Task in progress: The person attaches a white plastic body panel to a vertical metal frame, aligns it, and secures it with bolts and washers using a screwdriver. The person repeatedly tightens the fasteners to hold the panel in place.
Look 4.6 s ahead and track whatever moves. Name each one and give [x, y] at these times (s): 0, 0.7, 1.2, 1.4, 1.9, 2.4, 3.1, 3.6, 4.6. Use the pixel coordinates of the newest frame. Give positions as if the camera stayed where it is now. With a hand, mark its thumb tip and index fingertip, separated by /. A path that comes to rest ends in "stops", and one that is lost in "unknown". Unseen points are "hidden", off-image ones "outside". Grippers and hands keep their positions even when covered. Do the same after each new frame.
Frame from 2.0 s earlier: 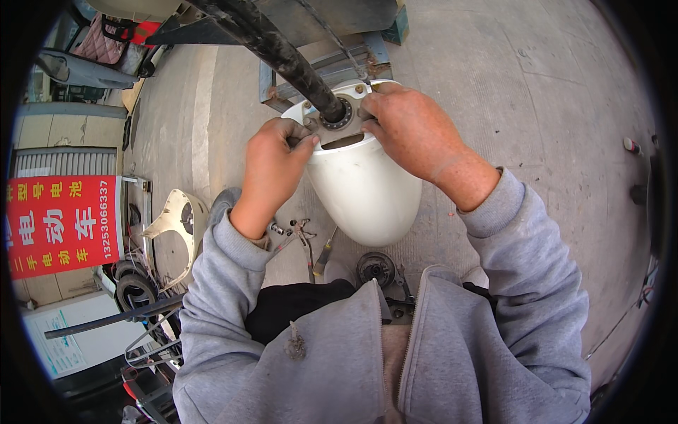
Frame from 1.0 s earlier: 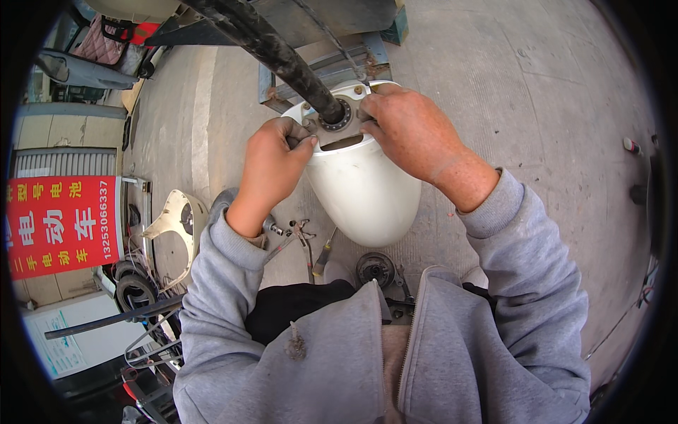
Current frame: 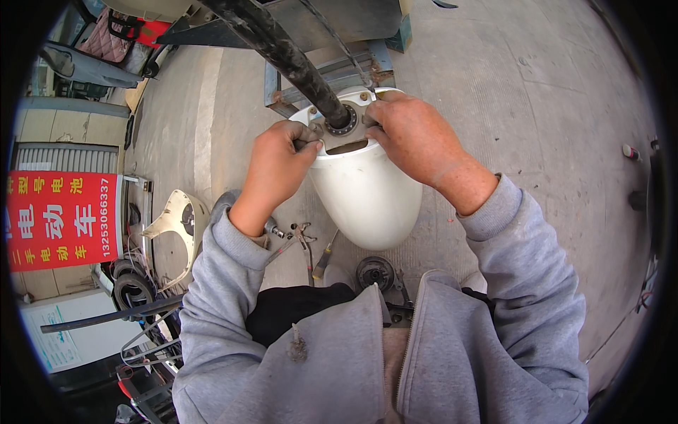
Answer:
yellow and black screwdriver: [324, 259] [324, 259] [324, 259] [324, 259] [324, 259] [325, 242] [285, 124] [338, 51] [118, 129]
white plastic fender panel: [367, 190] [367, 189] [367, 188] [366, 188] [353, 187] [345, 186] [312, 233] [351, 195] [359, 186]
black metal fork tube: [278, 53] [279, 53] [279, 53] [279, 53] [338, 76] [347, 45] [238, 27] stops
small bolt with washer: [369, 126] [366, 123] [366, 123] [366, 124] [375, 123] [381, 128] hidden hidden [289, 150]
left hand: [316, 147]/[311, 141] [314, 147]/[309, 140] [314, 147]/[309, 142] [317, 146]/[312, 140] [312, 216]/[304, 216] [326, 248]/[328, 235] [308, 126]/[347, 92] [374, 127]/[380, 106] [365, 122]/[367, 109]
right hand: [372, 130]/[375, 120] [371, 129]/[375, 120] [374, 128]/[373, 120] [382, 128]/[373, 125] [377, 126]/[379, 120] [396, 126]/[391, 115] [424, 181]/outside [322, 22]/outside [255, 65]/outside

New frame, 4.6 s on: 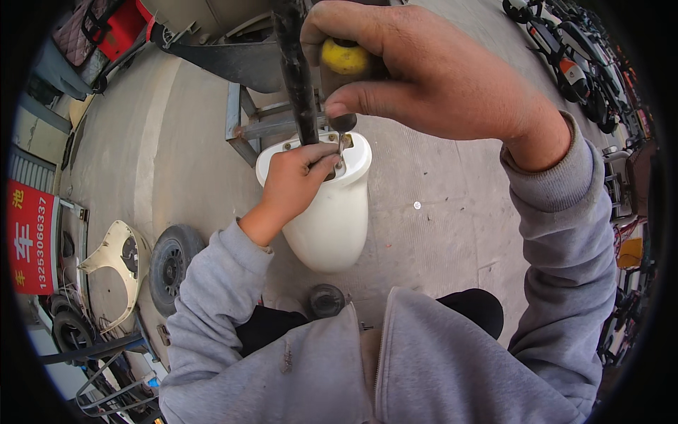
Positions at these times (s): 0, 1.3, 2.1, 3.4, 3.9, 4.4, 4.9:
yellow and black screwdriver: [343, 114] [345, 101] [347, 84] [315, 83] [296, 60] [299, 64] [282, 75]
black metal fork tube: [297, 69] [298, 77] [291, 52] [270, 50] [247, 38] [248, 32] [247, 41]
small bolt with washer: [339, 166] [342, 160] [335, 163] [309, 166] [304, 156] [310, 156] [306, 164]
left hand: [335, 159]/[336, 148] [308, 133]/[298, 114] [302, 87]/[318, 88] [289, 74]/[305, 109] [264, 61]/[288, 96] [263, 56]/[287, 91] [265, 68]/[287, 101]
right hand: [323, 103]/[315, 44] [310, 93]/[339, 54] [324, 62]/[356, 34] [342, 72]/[314, 38] [325, 44]/[290, 6] [301, 41]/[315, 8] [289, 59]/[283, 25]

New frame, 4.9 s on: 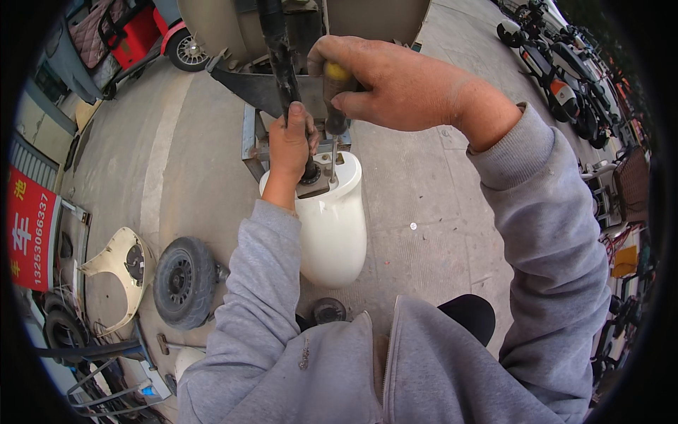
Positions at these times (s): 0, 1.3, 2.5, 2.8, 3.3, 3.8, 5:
yellow and black screwdriver: [336, 117] [341, 114] [331, 130] [336, 121] [383, 115] [451, 83] [335, 119]
white plastic fender panel: [332, 225] [317, 226] [311, 225] [310, 225] [287, 217] [290, 210] [311, 216]
black metal fork tube: [285, 76] [309, 104] [302, 147] [303, 135] [314, 116] [314, 116] [307, 113]
small bolt with washer: [333, 180] [324, 183] [319, 186] [318, 184] [326, 183] hidden [326, 179]
left hand: [293, 99]/[307, 129] [310, 98]/[327, 129] [292, 72]/[338, 83] [294, 81]/[334, 99] [216, 172]/[239, 171] [263, 184]/[266, 167] [297, 61]/[305, 56]
right hand: [324, 98]/[320, 70] [331, 90]/[340, 67] [326, 99]/[332, 75] [319, 102]/[330, 79] [405, 90]/[384, 42] [436, 86]/[445, 50] [313, 88]/[340, 77]

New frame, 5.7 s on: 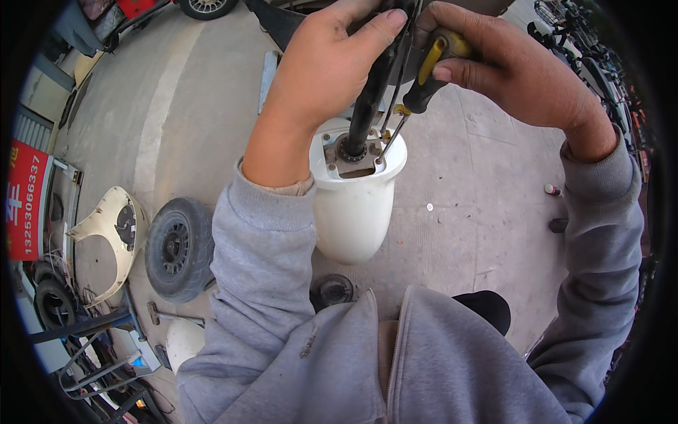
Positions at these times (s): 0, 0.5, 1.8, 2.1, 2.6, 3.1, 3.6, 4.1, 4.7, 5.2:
yellow and black screwdriver: [421, 93] [418, 94] [420, 67] [421, 68] [416, 65] [423, 65] [409, 62] [418, 66] stops
right hand: [421, 69]/[427, 48] [415, 64]/[430, 43] [430, 30]/[446, 29] [434, 33]/[443, 28] [424, 34]/[425, 21] [429, 33]/[433, 16] [407, 52]/[408, 8] [425, 46]/[419, 18] [422, 42]/[403, 7] [427, 56]/[402, 13]

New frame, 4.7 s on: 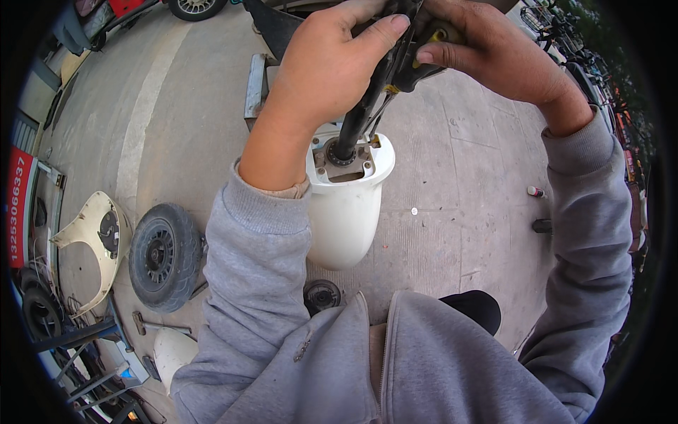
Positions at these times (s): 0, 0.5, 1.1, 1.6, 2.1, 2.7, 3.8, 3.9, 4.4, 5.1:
right hand: [418, 47]/[400, 12] [424, 61]/[401, 17] [423, 50]/[418, 18] [424, 55]/[416, 19] [419, 50]/[424, 25] [416, 49]/[417, 30] [422, 57]/[425, 35] [433, 54]/[438, 32] [422, 46]/[424, 20] [406, 56]/[397, 20]

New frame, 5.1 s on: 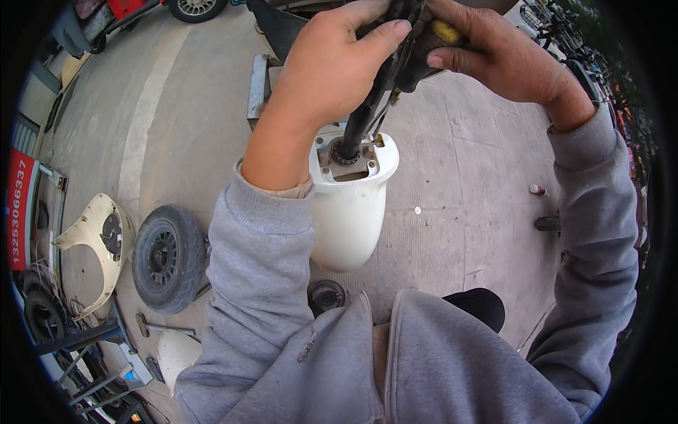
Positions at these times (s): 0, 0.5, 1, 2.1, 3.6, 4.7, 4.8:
yellow and black screwdriver: [413, 70] [406, 68] [409, 70] [376, 13] [298, 60] [326, 60] [323, 65]
left hand: [402, 30]/[412, 17] [403, 28]/[412, 18] [399, 29]/[405, 16] [392, 32]/[384, 19] [257, 5]/[305, 27] [344, 20]/outside [328, 17]/outside
right hand: [410, 55]/[401, 19] [415, 49]/[403, 25] [412, 38]/[432, 42] [423, 90]/[426, 72] [351, 171]/[374, 126] stops

